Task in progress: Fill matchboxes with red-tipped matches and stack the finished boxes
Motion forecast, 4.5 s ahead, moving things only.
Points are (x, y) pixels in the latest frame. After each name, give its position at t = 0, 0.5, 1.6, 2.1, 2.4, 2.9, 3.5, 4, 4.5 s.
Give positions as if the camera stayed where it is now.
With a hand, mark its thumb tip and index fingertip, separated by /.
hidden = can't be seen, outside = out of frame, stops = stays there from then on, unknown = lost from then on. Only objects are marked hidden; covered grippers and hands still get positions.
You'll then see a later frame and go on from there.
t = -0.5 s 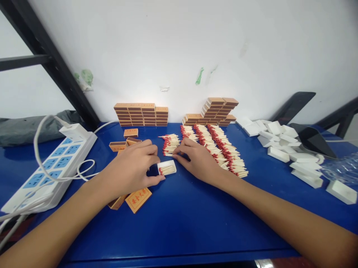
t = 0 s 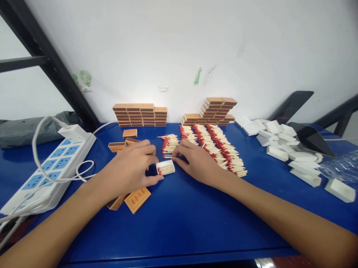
right hand: (175, 157)/(175, 159) (176, 154)/(177, 156) (174, 156)/(171, 155) (173, 156)/(174, 158) (175, 154)/(175, 157) (171, 162)/(171, 165) (178, 154)/(178, 156) (173, 156)/(171, 158) (174, 155)/(174, 157)

